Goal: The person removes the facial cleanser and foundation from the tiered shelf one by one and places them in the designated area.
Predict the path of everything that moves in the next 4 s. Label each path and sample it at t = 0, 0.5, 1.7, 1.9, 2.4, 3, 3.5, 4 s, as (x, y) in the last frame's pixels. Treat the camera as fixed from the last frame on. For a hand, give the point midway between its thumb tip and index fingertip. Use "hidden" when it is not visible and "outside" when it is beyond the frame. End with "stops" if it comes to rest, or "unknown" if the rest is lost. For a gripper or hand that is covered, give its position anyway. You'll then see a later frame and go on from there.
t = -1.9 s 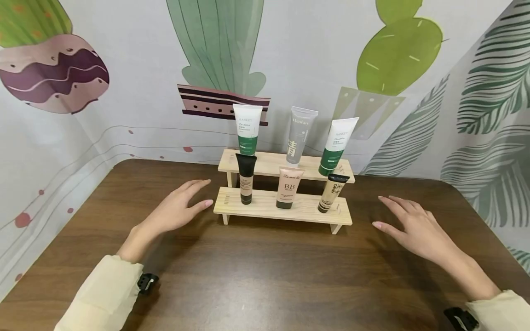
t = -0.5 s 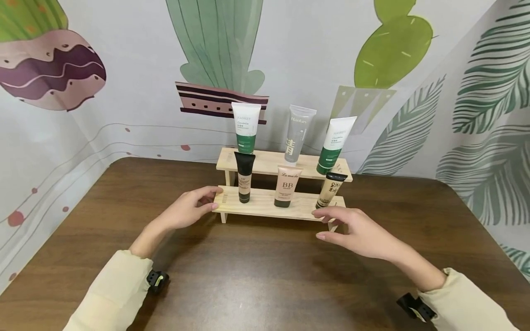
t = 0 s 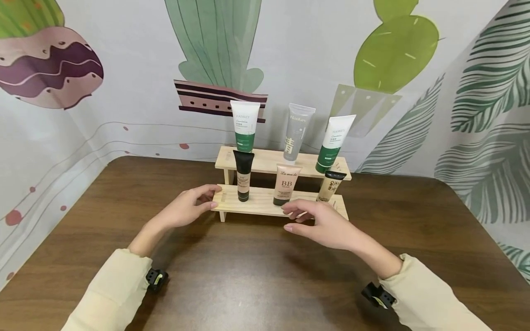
slim black and beige foundation tube: (243, 177) (243, 177) (243, 177) (243, 175) (243, 176) (243, 183) (248, 193) (268, 201)
right hand: (285, 220) (260, 209) (244, 190) (244, 189) (244, 185) (244, 192) (251, 205) (269, 214)

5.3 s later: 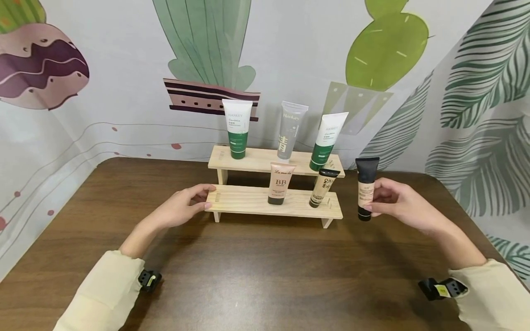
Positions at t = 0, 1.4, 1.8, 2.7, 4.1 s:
slim black and beige foundation tube: (366, 189) (358, 187) stops
right hand: (367, 202) (362, 195) (360, 192) (357, 190) (363, 194)

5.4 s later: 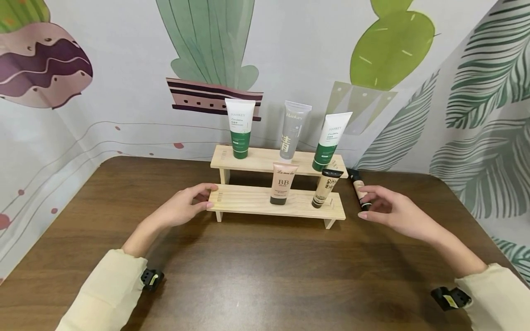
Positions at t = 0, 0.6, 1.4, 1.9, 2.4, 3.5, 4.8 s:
pink BB cream tube: (282, 184) (282, 184) (282, 184) (282, 184) (282, 184) (281, 188) (327, 215)
right hand: (361, 203) (333, 211) (298, 210) (289, 200) (284, 194) (285, 197) (333, 224)

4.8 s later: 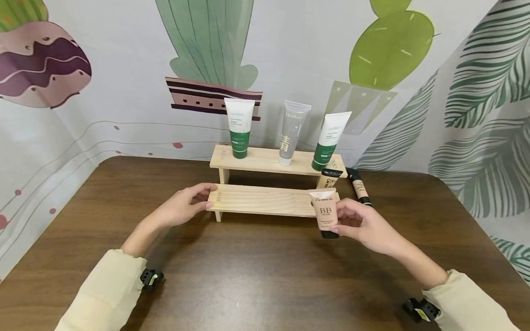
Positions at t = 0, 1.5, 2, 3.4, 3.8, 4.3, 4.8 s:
pink BB cream tube: (326, 214) (386, 194) (386, 195) (377, 192) stops
right hand: (333, 223) (391, 202) (392, 201) (386, 196) (385, 196) (384, 201) (385, 202)

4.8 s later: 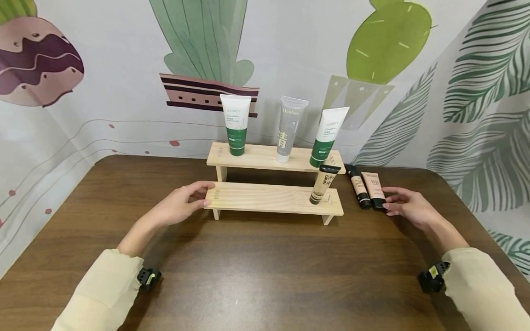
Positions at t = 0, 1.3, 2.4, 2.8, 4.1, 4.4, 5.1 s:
short gold and black foundation tube: (323, 185) (323, 185) (323, 185) (323, 185) (323, 185) (324, 187) (338, 190)
right hand: (384, 198) (380, 192) (332, 201) (326, 199) (322, 197) (324, 198) (341, 204)

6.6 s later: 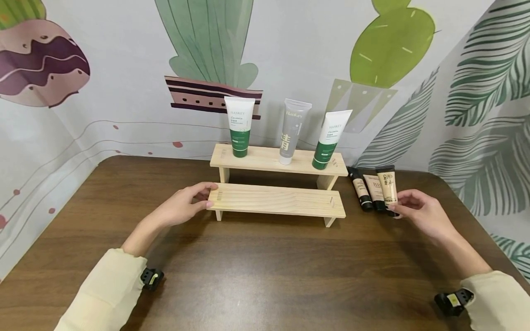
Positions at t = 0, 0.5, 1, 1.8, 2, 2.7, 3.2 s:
short gold and black foundation tube: (389, 190) (400, 190) (401, 196) (396, 197) (395, 197) stops
right hand: (393, 204) (404, 203) (407, 205) (402, 202) (403, 200) (401, 199) (398, 196)

